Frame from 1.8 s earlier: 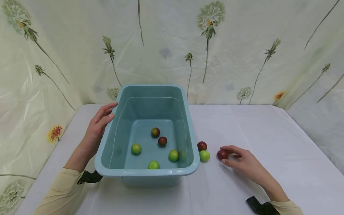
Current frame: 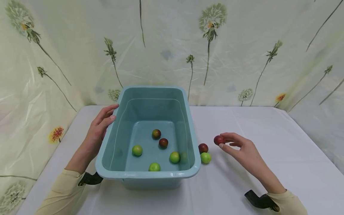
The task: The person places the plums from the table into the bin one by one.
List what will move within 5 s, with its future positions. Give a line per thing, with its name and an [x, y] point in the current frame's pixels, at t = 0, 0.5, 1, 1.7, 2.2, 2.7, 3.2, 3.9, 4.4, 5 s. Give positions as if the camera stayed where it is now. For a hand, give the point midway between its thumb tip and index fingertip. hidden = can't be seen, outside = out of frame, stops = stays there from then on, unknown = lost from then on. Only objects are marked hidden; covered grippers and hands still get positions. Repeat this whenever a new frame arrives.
dark red plum: [219, 140] [212, 130] [209, 124] [203, 112] [195, 106] [178, 105] [160, 112] [155, 127] [146, 152] [146, 152]
right hand: [224, 139] [218, 129] [214, 123] [210, 112] [203, 106] [187, 105] [169, 113] [165, 127] [164, 127] [167, 120]

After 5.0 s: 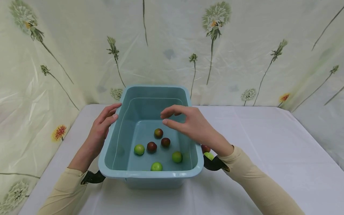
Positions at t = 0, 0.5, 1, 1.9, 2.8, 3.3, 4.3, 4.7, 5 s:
dark red plum: [206, 148] [206, 148] [206, 148] [206, 148] [206, 147] [206, 147] [210, 139] [211, 135] [212, 132]
right hand: [170, 119] [184, 115] [202, 114] [216, 132] [212, 144] [212, 145] [215, 137] [215, 134] [217, 131]

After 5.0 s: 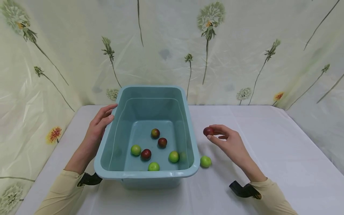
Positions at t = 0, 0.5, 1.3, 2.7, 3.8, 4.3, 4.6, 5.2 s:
dark red plum: [208, 131] [208, 123] [202, 110] [163, 108] [155, 158] stops
right hand: [213, 130] [213, 122] [208, 109] [172, 109] [164, 125] [168, 117] [175, 111] [199, 111]

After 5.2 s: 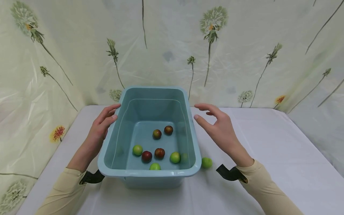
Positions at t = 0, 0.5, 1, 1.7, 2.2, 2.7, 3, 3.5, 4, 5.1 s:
green plum: [206, 163] [206, 163] [206, 163] [206, 163] [206, 161] [206, 161] [205, 160] [206, 146] [208, 136] [194, 107]
right hand: [201, 111] [210, 122] [211, 135] [211, 153] [210, 158] [209, 160] [209, 159] [210, 145] [213, 136] [199, 108]

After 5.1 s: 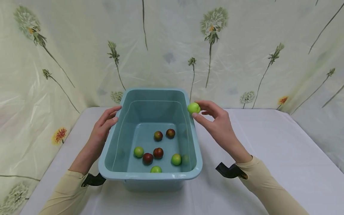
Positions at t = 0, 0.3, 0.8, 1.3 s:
green plum: [194, 109] [184, 107] [169, 110] [164, 116]
right hand: [200, 109] [191, 108] [176, 111] [170, 117]

